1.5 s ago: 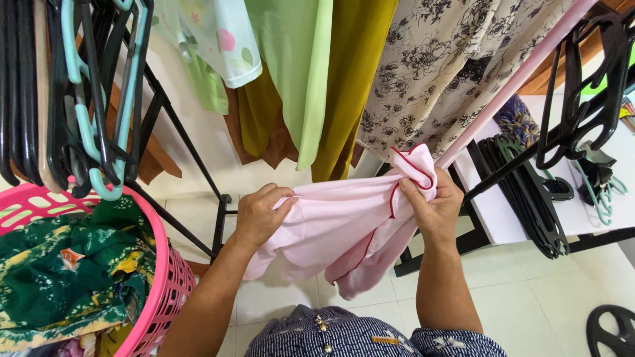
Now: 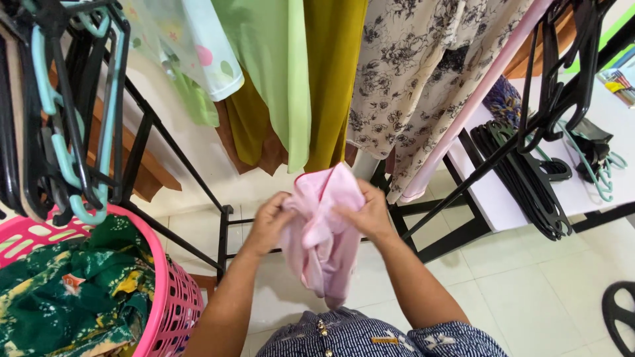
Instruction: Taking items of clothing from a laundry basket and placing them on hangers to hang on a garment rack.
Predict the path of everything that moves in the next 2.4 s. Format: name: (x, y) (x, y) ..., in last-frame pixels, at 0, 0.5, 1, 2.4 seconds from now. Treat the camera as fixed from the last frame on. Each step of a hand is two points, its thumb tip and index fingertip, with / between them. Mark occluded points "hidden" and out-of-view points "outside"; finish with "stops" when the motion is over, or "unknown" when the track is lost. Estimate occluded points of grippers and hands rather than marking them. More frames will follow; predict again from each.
left hand: (293, 211)/(298, 206) (306, 225)/(306, 203) (299, 196)/(297, 188) (266, 193)/(266, 188)
right hand: (334, 203)/(337, 187) (366, 183)/(357, 175) (345, 194)/(353, 186) (362, 187)/(361, 180)

